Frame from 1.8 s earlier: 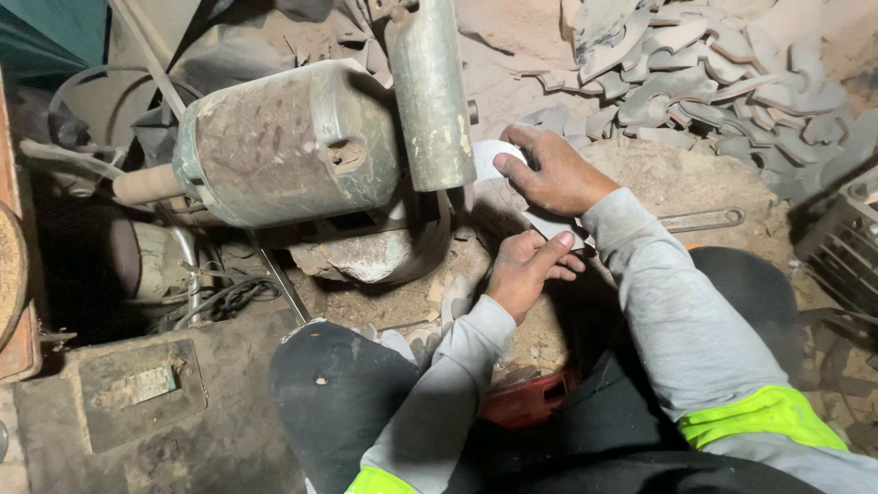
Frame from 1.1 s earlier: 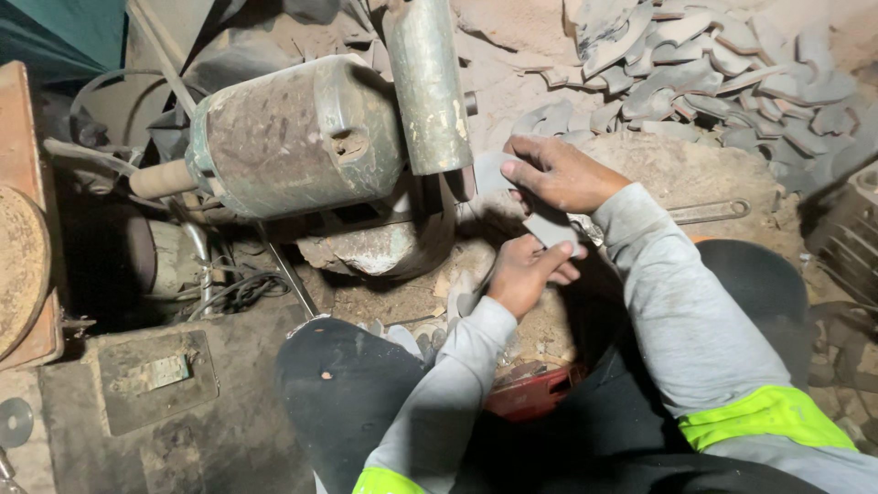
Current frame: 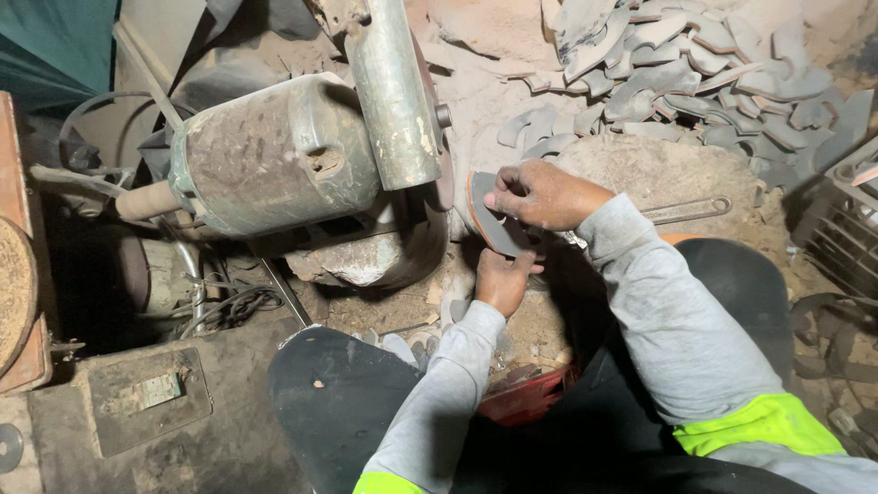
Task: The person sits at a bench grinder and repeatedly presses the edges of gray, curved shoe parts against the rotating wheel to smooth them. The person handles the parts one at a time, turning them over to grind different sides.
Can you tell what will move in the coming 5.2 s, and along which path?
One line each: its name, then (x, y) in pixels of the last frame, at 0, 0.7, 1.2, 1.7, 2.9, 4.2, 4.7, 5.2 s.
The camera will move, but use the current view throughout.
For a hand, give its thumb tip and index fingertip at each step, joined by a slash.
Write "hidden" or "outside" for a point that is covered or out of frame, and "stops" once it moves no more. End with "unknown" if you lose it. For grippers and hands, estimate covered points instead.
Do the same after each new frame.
gray curved shoe part with orange-striped edge: (491, 220) (482, 163) (477, 158) (470, 155) (492, 192) (465, 173) (465, 180) (484, 231)
left hand: (531, 252)/(537, 248) (589, 130)/(601, 107) (550, 194)/(566, 181) (502, 224)/(514, 217) (529, 232)/(520, 234) (482, 211)/(475, 201) (481, 225)/(475, 205) (486, 269)/(462, 236)
right hand: (488, 201)/(506, 206) (489, 171)/(497, 155) (488, 163)/(497, 147) (473, 164)/(487, 150) (501, 185)/(501, 174) (466, 183)/(471, 152) (467, 194)/(469, 169) (500, 252)/(484, 226)

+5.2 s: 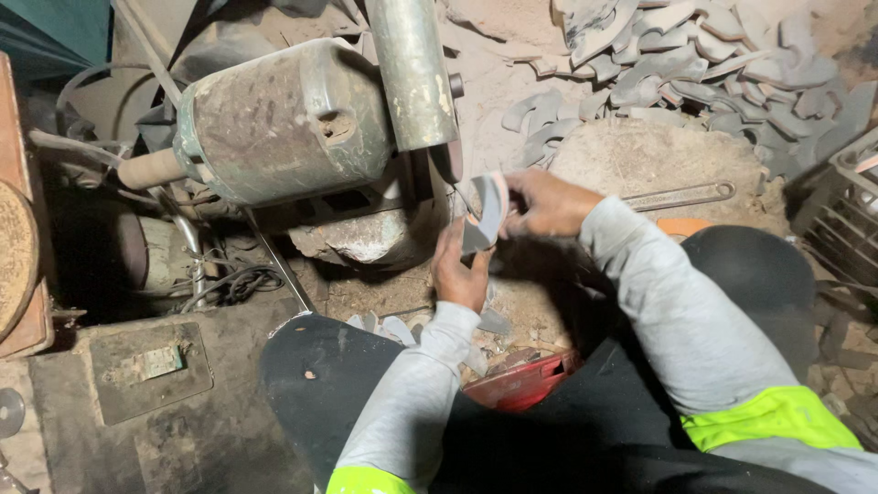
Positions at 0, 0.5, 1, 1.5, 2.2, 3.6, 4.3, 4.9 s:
gray curved shoe part with orange-striped edge: (488, 213) (471, 168) (473, 171) (490, 196) (496, 200) (474, 168) (499, 205) (477, 196)
left hand: (489, 251)/(465, 218) (487, 225)/(479, 194) (490, 229)/(474, 194) (495, 241)/(470, 206) (487, 236)/(460, 206) (490, 206)/(483, 181) (471, 242)/(454, 209) (501, 246)/(487, 216)
right hand: (505, 232)/(489, 207) (476, 188)/(477, 155) (479, 195)/(479, 160) (500, 218)/(495, 190) (517, 211)/(497, 177) (476, 161)/(479, 133) (518, 226)/(497, 205) (486, 210)/(487, 179)

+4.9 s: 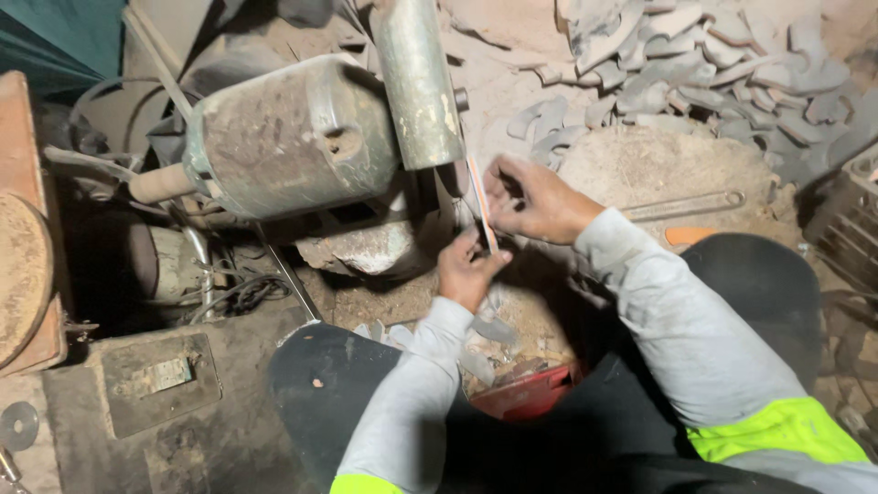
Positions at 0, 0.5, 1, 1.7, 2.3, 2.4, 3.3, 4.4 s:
gray curved shoe part with orange-striped edge: (483, 206) (511, 192) (488, 173) (491, 175) (499, 179) (493, 176) stops
left hand: (507, 255)/(493, 225) (527, 249)/(505, 209) (505, 230)/(493, 192) stops
right hand: (492, 220)/(493, 189) (531, 188)/(527, 165) (490, 182)/(492, 153) (490, 188)/(494, 150) (502, 194)/(505, 158) (497, 187)/(501, 156) stops

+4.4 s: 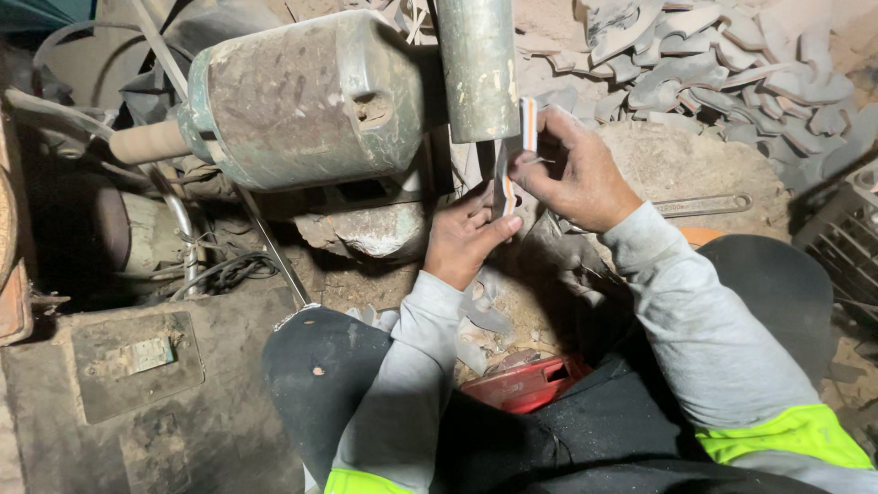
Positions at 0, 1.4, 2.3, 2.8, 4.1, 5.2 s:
gray curved shoe part with orange-striped edge: (512, 159) (501, 194) (495, 215) (497, 188) (496, 225) hidden
gray curved shoe part with yellowish patch: (481, 317) (481, 317) (481, 317) (481, 317) (481, 317) (490, 284)
left hand: (515, 223)/(509, 185) (515, 253)/(514, 229) (508, 260)/(492, 230) (506, 239)/(478, 204) (481, 263)/(462, 227) (253, 415)/(235, 404)
right hand: (517, 170)/(520, 139) (502, 205)/(509, 190) (509, 226)/(502, 199) (530, 198)/(519, 159) (562, 197)/(556, 190) (469, 299)/(468, 291)

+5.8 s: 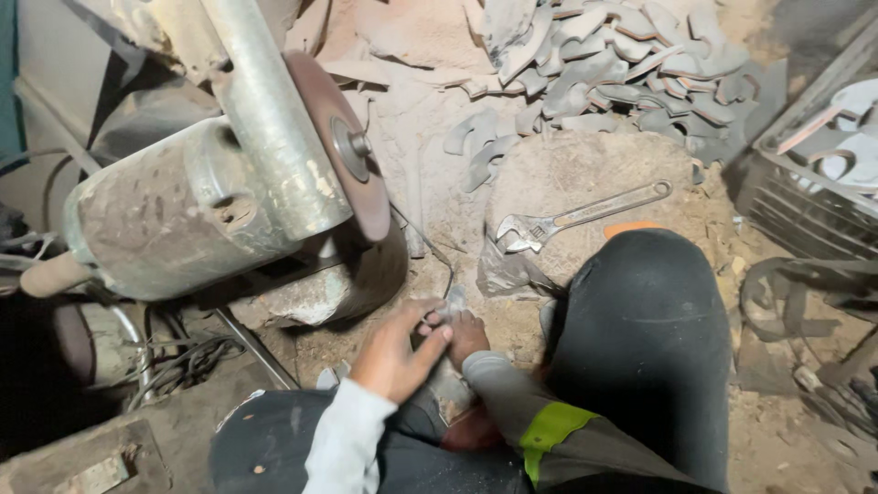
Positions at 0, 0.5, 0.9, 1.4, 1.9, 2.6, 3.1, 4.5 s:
gray curved shoe part with yellowish patch: (457, 313) (432, 258) (469, 208) (437, 223) (441, 220) (439, 226) (438, 228) (418, 172)
left hand: (440, 332)/(432, 303) (439, 300)/(424, 292) (485, 272)/(481, 249) (503, 253)/(517, 254) (505, 253)/(515, 254) (509, 253)/(517, 258) (489, 261)/(462, 244) (518, 129)/(532, 104)
right hand: (438, 330)/(437, 315) (416, 238)/(423, 221) (453, 164)/(454, 145) (425, 191)/(426, 182) (434, 191)/(432, 173) (425, 194)/(427, 180) (442, 204)/(449, 184) (429, 190)/(436, 176)

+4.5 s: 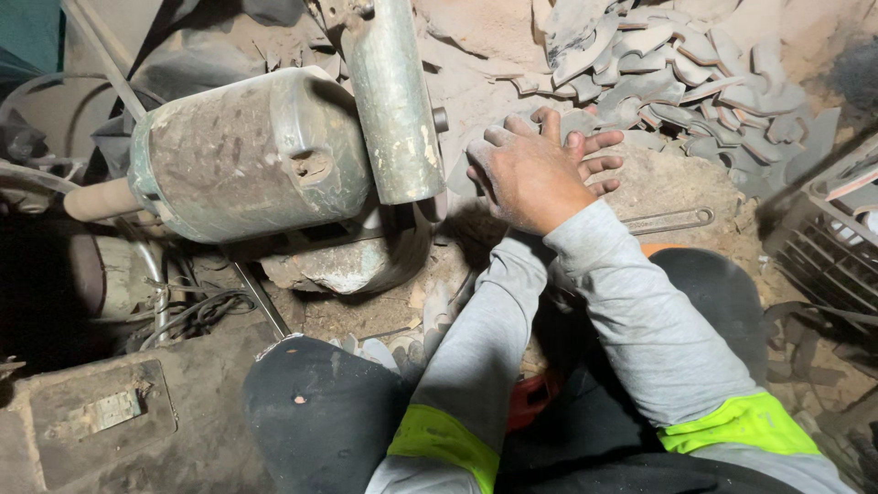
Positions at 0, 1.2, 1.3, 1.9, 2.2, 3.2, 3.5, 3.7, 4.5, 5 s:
gray curved shoe part with yellowish patch: (483, 158) (463, 149) (462, 146) (459, 151) (482, 220) (465, 174) (462, 161) (462, 159) (486, 229) (521, 256)
left hand: (573, 132)/(589, 110) (486, 215)/(489, 216) (484, 212)/(489, 212) (490, 216)/(482, 224) (555, 241)/(553, 253) (505, 227)/(513, 228) (493, 207)/(504, 208) (490, 203)/(499, 205) (557, 257)/(558, 253) (485, 251)/(486, 271)
right hand: (476, 178)/(485, 165) (465, 158)/(476, 145) (464, 153)/(474, 139) (463, 160)/(475, 144) (495, 223)/(506, 211) (476, 161)/(487, 136) (468, 138)/(483, 109) (468, 134)/(485, 109) (497, 219)/(482, 175) (497, 250)/(494, 224)

